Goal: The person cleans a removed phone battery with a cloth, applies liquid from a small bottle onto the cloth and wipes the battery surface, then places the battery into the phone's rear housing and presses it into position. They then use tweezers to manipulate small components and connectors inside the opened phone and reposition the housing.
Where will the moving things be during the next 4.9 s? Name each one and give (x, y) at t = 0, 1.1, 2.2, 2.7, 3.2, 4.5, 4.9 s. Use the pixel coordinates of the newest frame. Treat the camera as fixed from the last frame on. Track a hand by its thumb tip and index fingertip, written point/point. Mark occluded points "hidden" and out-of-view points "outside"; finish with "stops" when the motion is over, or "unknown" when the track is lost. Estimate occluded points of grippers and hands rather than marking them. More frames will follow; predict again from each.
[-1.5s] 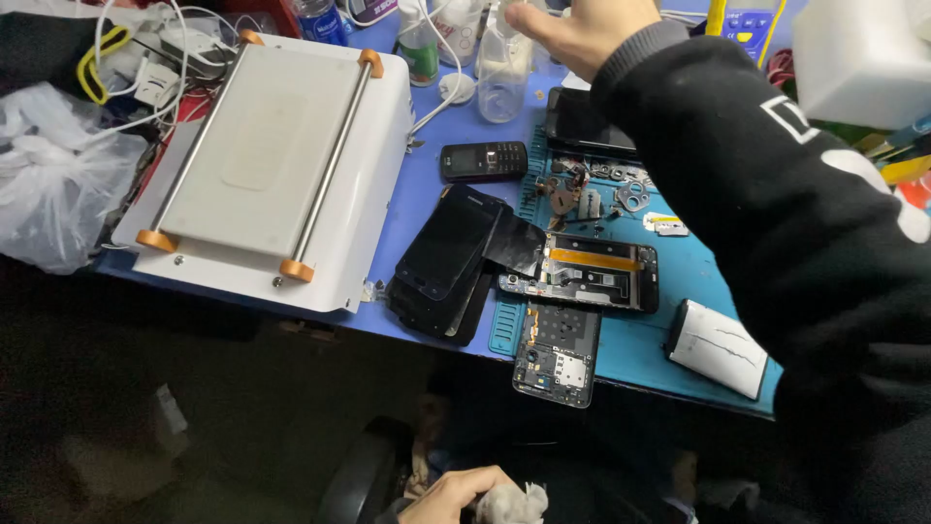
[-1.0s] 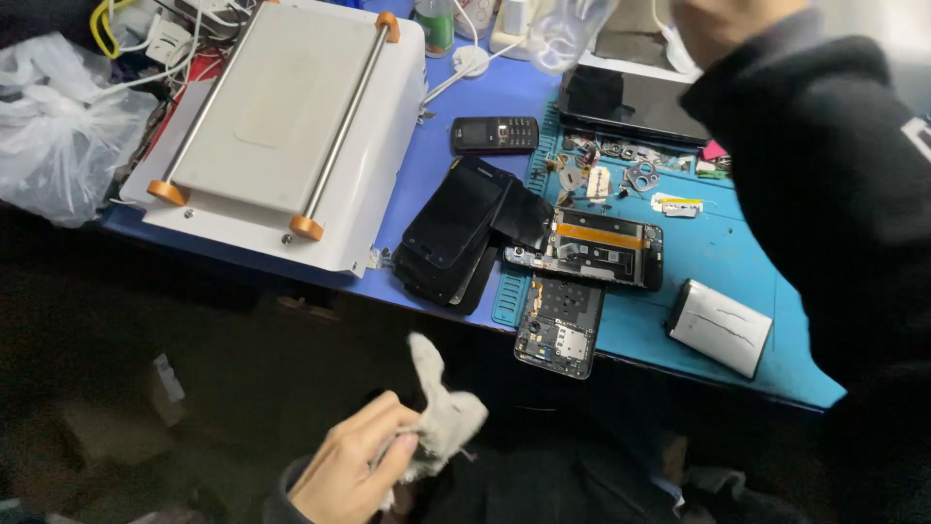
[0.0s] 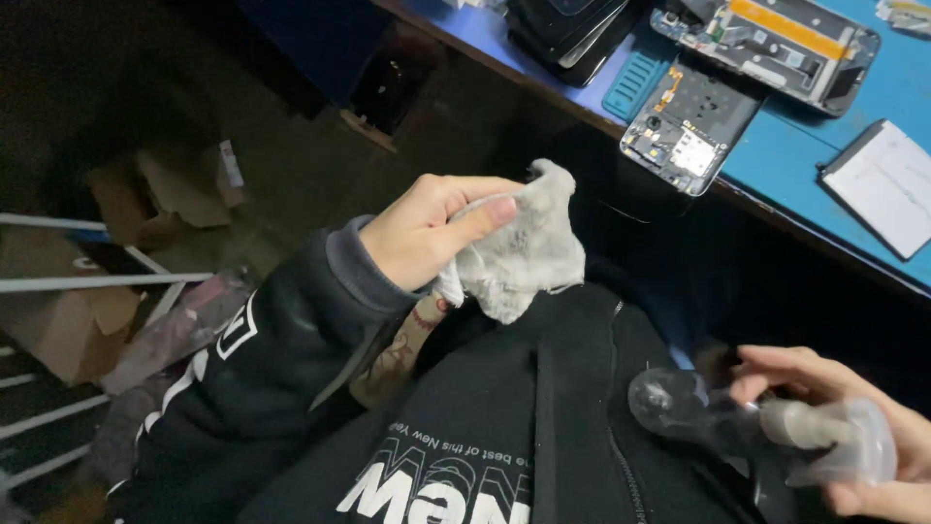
grey-white cleaning cloth: (521, 247) (505, 198) (526, 208) (519, 218) (538, 256) outside outside
small clear plastic pump bottle: (742, 418) (563, 222) hidden hidden outside hidden hidden
left hand: (510, 210)/(541, 200) (484, 181)/(532, 169) (487, 188)/(522, 185) (483, 190)/(484, 206) (538, 277)/(540, 267) outside (929, 361)/(917, 338)
right hand: (803, 446)/(749, 348) (539, 247)/(547, 223) unknown

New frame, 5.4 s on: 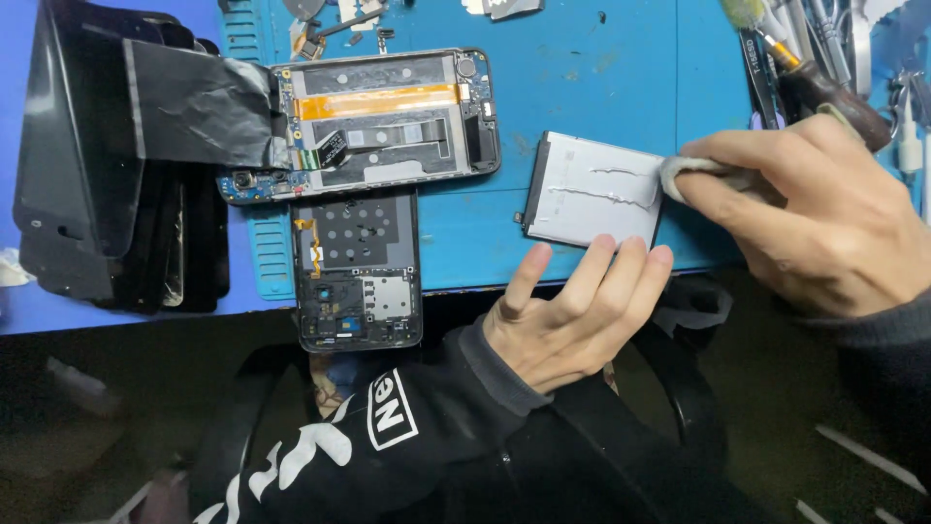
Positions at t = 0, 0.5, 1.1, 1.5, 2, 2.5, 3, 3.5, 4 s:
grey-white cleaning cloth: (698, 178) (668, 186) (675, 185) (667, 191) (668, 178) (650, 174) (652, 180) (660, 169) (647, 179)
right hand: (737, 211)/(688, 177) (744, 223)/(669, 192) (747, 215)/(674, 186) (731, 211)/(665, 190) (725, 212)/(663, 187) (726, 216)/(654, 184) (724, 208)/(658, 180) (725, 200)/(654, 174) (717, 201)/(650, 180)

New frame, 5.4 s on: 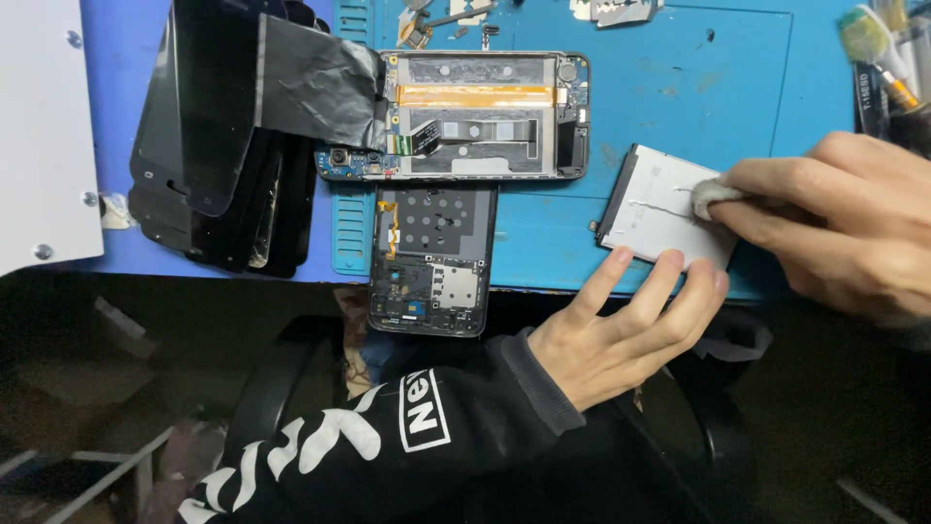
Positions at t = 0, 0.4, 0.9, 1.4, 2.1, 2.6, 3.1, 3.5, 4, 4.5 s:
grey-white cleaning cloth: (714, 195) (698, 189) (710, 201) (717, 191) (697, 190) (812, 231) (758, 208) (762, 211) (751, 238) (742, 240)
right hand: (793, 216)/(726, 195) (785, 227)/(715, 194) (777, 227)/(708, 199) (782, 221)/(707, 191) (790, 231)/(726, 194) (817, 269)/(792, 235) (814, 249)/(760, 218) (809, 258)/(755, 227) (810, 286)/(752, 241) (794, 295)/(750, 248)

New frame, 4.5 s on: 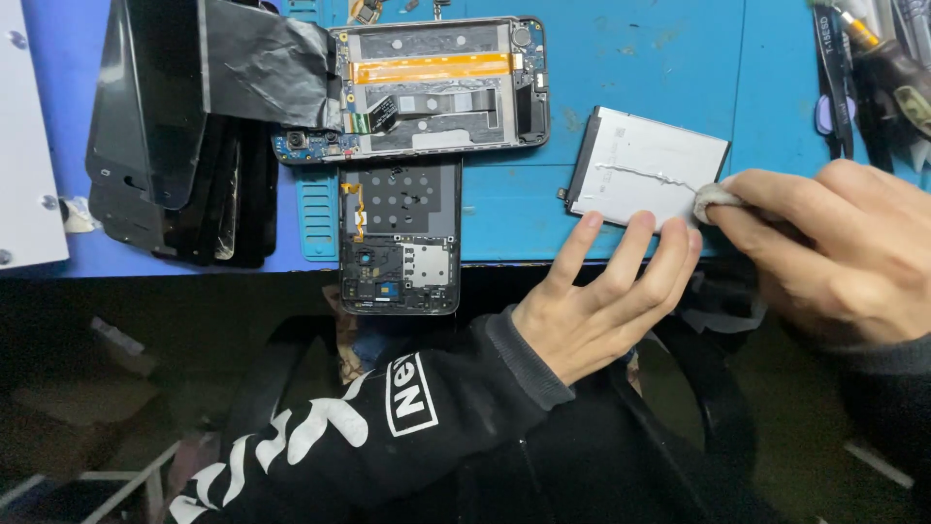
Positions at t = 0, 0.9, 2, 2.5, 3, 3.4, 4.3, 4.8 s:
grey-white cleaning cloth: (714, 199) (711, 210) (697, 192) (700, 193) (696, 190) (705, 185) (692, 191) (675, 183)
right hand: (769, 250)/(722, 206) (757, 237)/(711, 200) (751, 236)/(703, 197) (751, 230)/(706, 197) (751, 235)/(700, 191) (746, 243)/(699, 192) (755, 239)/(699, 188) (736, 245)/(686, 192)

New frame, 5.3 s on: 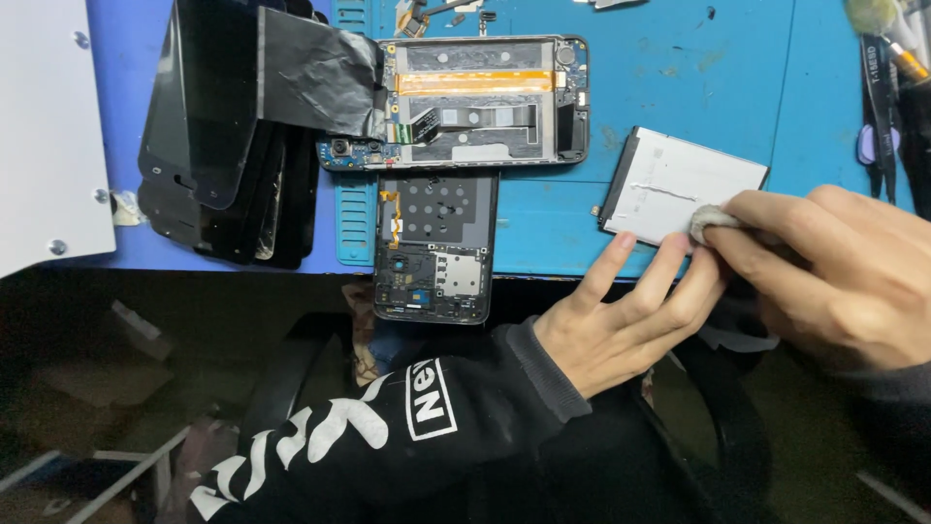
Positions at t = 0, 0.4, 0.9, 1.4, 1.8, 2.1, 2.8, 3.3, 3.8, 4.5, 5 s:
grey-white cleaning cloth: (710, 220) (712, 207) (698, 201) (706, 212) (689, 204) (691, 201) (691, 205) (690, 195) (681, 200) (693, 208) (684, 200)
right hand: (761, 261)/(717, 214) (780, 254)/(723, 203) (781, 260)/(712, 208) (777, 257)/(709, 206) (759, 256)/(698, 205) (766, 264)/(702, 204) (750, 249)/(696, 195) (744, 264)/(692, 203) (743, 253)/(693, 199) (741, 257)/(688, 196) (733, 255)/(685, 196)

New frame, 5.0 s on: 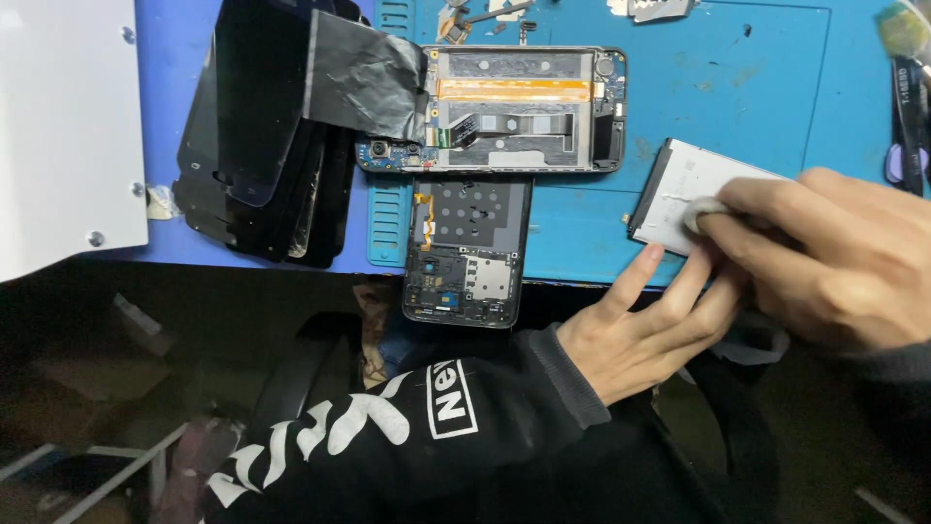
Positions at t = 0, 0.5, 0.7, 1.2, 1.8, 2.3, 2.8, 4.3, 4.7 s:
grey-white cleaning cloth: (703, 213) (687, 203) (685, 203) (698, 216) (683, 207) (667, 217) (697, 222) (766, 251) (711, 250)
left hand: (690, 326)/(720, 285) (693, 327)/(719, 282) (694, 323)/(721, 280) (691, 327)/(728, 283) (694, 330)/(728, 283) (691, 329)/(719, 288) (693, 324)/(728, 280) (687, 342)/(728, 309) (689, 331)/(701, 312)
right hand: (749, 269)/(705, 208) (746, 255)/(704, 207) (745, 252)/(701, 207) (754, 264)/(707, 206) (745, 260)/(696, 211) (738, 256)/(687, 209) (754, 262)/(695, 207) (812, 301)/(758, 249) (782, 297)/(738, 254)

